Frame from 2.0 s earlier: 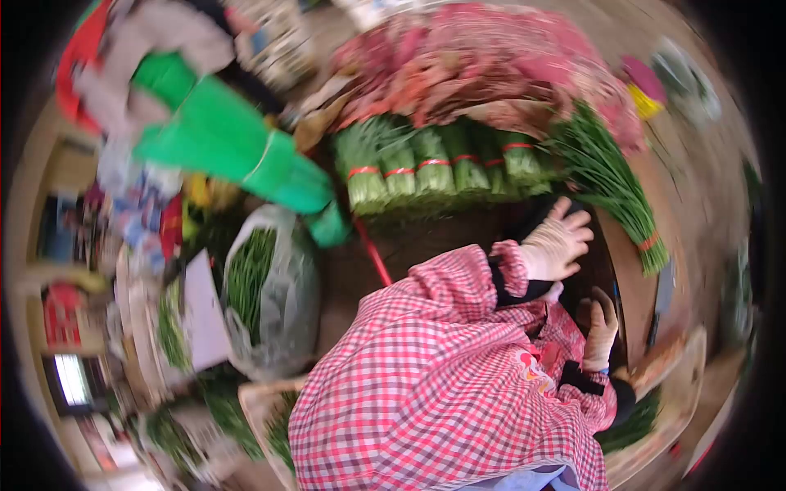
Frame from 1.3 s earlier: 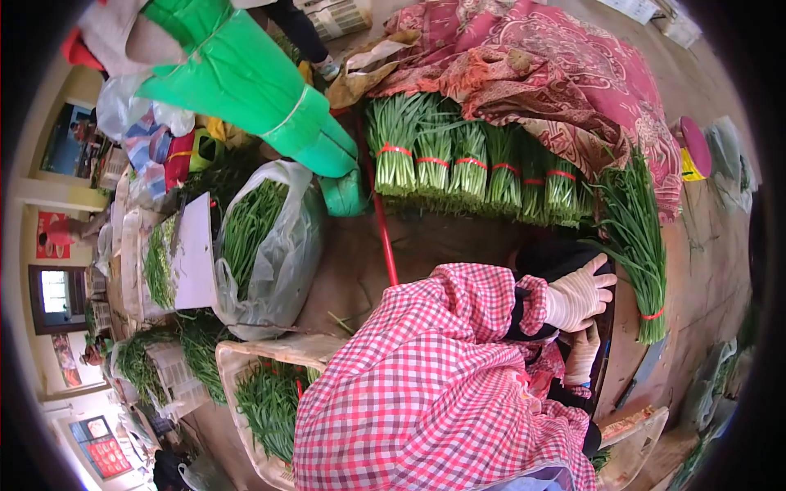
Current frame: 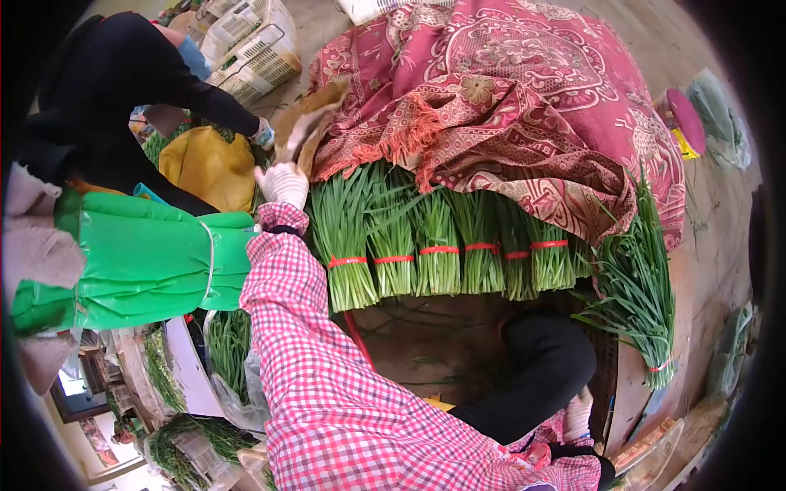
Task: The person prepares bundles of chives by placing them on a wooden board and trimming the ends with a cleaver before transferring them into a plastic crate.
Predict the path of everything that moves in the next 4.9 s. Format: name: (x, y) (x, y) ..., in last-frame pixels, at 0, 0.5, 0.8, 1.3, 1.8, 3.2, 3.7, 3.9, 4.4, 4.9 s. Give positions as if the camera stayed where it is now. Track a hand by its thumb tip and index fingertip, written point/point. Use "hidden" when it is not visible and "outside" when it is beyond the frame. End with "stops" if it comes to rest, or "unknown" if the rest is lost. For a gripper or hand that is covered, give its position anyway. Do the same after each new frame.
brown and white woven sack: (307, 123) (572, 353) (580, 334) (548, 411) (485, 358) (497, 343) (651, 327) (687, 318) (728, 303) (699, 311)
left hand: (298, 172)/(294, 174) (516, 392)/(514, 394) (506, 388)/(505, 386) (443, 346)/(412, 314) (412, 360)/(422, 349) (365, 343)/(380, 330) unknown
right hand: (571, 385)/(570, 377) (550, 360)/(560, 313) (518, 321)/(544, 292) (536, 383)/(545, 372) (560, 347)/(574, 333) (572, 319)/(573, 303) unknown

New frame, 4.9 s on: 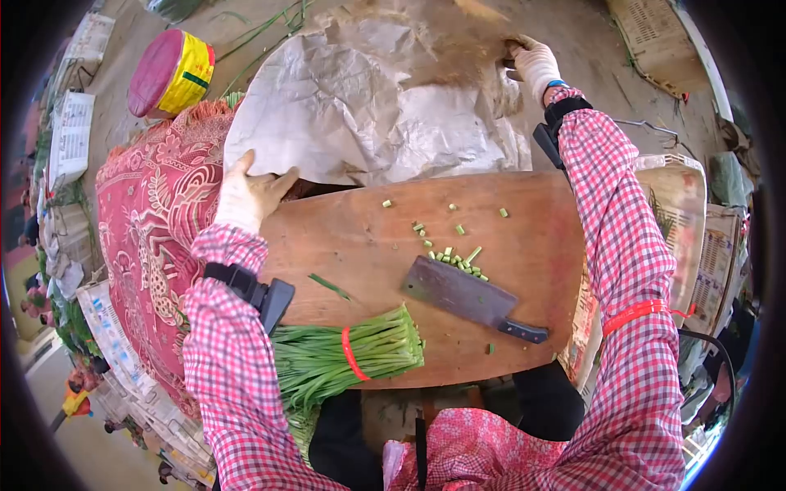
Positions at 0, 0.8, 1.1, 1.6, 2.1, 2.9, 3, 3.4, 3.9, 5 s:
brown and white woven sack: (387, 104) (386, 107) (382, 108) (336, 104) (342, 94) (373, 95) stops
black-handled cleaver: (472, 298) (472, 298) (472, 298) (472, 298) (472, 298) (472, 298) (472, 298) (465, 296) (471, 269) (481, 200)
chive bundle with red tie: (322, 360) (322, 360) (322, 360) (322, 360) (322, 360) (322, 360) (322, 360) (322, 360) (259, 378) (238, 435)
left hand: (268, 205)/(276, 169) (274, 169)/(264, 156) (247, 207)/(245, 189) (255, 214)/(247, 206) (253, 213)/(244, 201) unknown
right hand: (508, 45)/(503, 38) (526, 89)/(534, 82) (510, 92)/(527, 87) (302, 126)/(322, 96) (272, 158)/(281, 144) unknown

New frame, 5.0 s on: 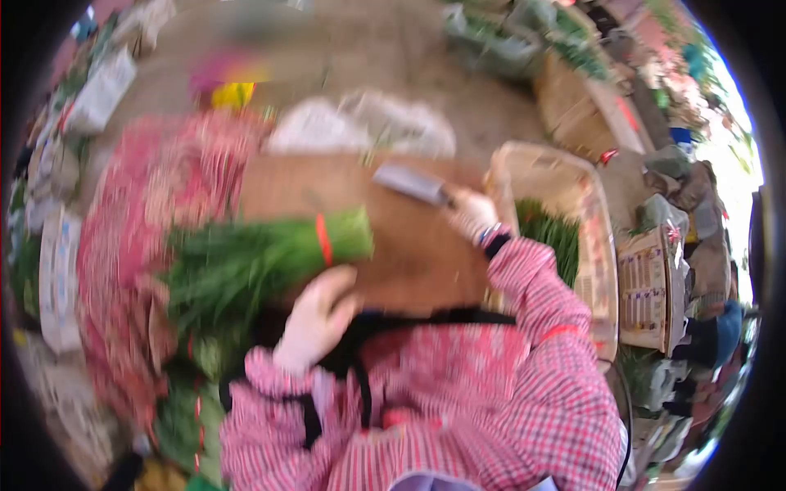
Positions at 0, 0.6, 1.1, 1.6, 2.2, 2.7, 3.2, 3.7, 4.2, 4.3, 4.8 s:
chive bundle with red tie: (264, 255) (236, 281) (238, 296) (302, 310) (317, 318) (322, 317) (333, 323) (545, 222) (623, 331) (626, 333) (618, 292)
left hand: (354, 304)/(349, 278) (296, 299)/(308, 288) (266, 314)/(284, 287) (306, 328)/(315, 312) (322, 339)/(329, 331) (325, 337)/(330, 326) (309, 346)/(322, 321) (542, 288)/(532, 242) (586, 245)/(580, 235) (588, 289)/(586, 284) (560, 316)/(557, 305)
right hand: (443, 208)/(445, 191) (347, 259)/(316, 210) (345, 334)/(324, 291) (358, 387)/(373, 337) (343, 306)/(351, 293) (367, 290)/(370, 293) (366, 401)/(379, 339) (546, 358)/(565, 270) (640, 304)/(641, 281) (640, 309)/(640, 289) (618, 309)/(611, 294)

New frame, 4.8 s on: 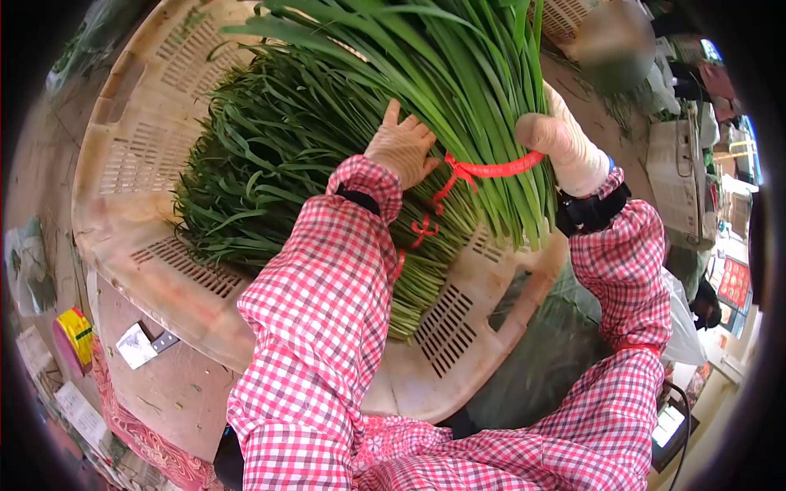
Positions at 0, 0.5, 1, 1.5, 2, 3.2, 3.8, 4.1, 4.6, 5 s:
chive bundle with red tie: (461, 86) (389, 112) (356, 99) (346, 92) (318, 87) hidden hidden hidden hidden hidden
chive bundle with red tie: (243, 478) (243, 478) (243, 478) (243, 478) (243, 478) (243, 478) (243, 478) (240, 482) outside outside
left hand: (435, 167)/(419, 144) (415, 179)/(409, 169) (416, 179)/(406, 165) (382, 177)/(384, 127) (363, 156)/(360, 117) outside outside outside/(268, 488) outside outside
right hand: (534, 123)/(480, 64) (468, 167)/(464, 87) (439, 172)/(434, 114) (422, 168)/(427, 108) (396, 162)/(395, 111) (305, 122)/(298, 59) outside (254, 486)/(222, 482) outside outside

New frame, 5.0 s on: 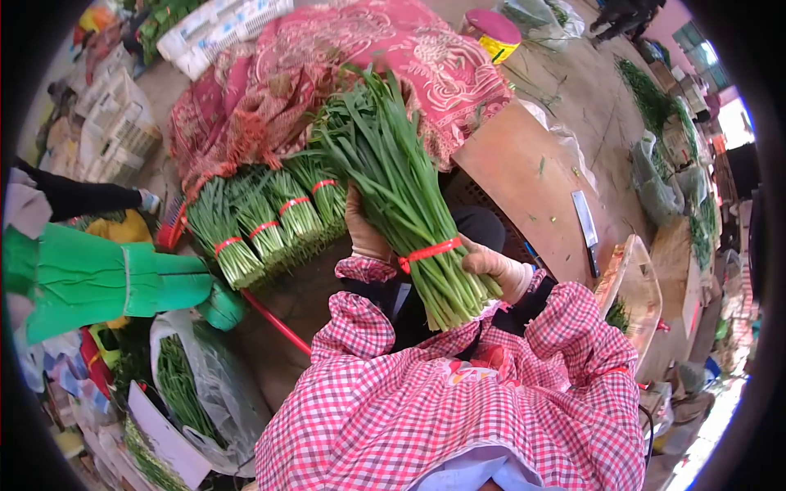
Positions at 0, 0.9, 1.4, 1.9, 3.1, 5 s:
chive bundle with red tie: (399, 196) (365, 167) (363, 178) (373, 188) (389, 171) (551, 176)
left hand: (348, 184)/(370, 169) (338, 191)/(338, 174) (307, 177)/(346, 173) (331, 198)/(373, 194) (357, 165)/(362, 159) (517, 141)/(509, 136)
right hand: (476, 256)/(428, 240) (410, 207)/(413, 181) (410, 280)/(411, 223) (514, 205)/(511, 184) (525, 223)/(561, 185) (544, 284)/(549, 262)

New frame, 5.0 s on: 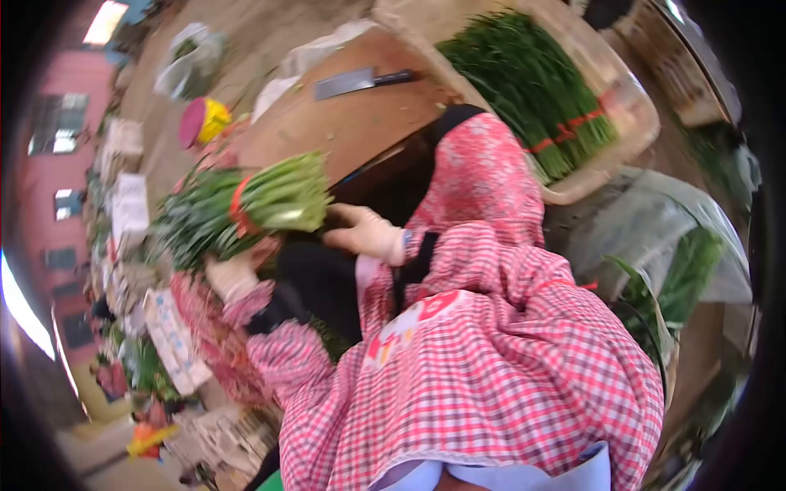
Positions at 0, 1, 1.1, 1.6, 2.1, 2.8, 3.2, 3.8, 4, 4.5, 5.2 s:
chive bundle with red tie: (239, 206) (348, 151) (353, 163) (350, 180) (358, 196) (325, 196) (321, 211) stops
left hand: (215, 244)/(219, 236) (299, 254)/(349, 231) (279, 240)/(299, 197) (339, 175)/(340, 156) (330, 195)/(346, 186) (294, 202)/(310, 188) (292, 220)/(312, 204) stops
right hand: (326, 240)/(315, 218) (360, 113)/(376, 100) (362, 122)/(374, 109) (348, 152)/(362, 132) (321, 125)/(325, 102) (345, 191)/(360, 152) (342, 222)/(338, 202) stops

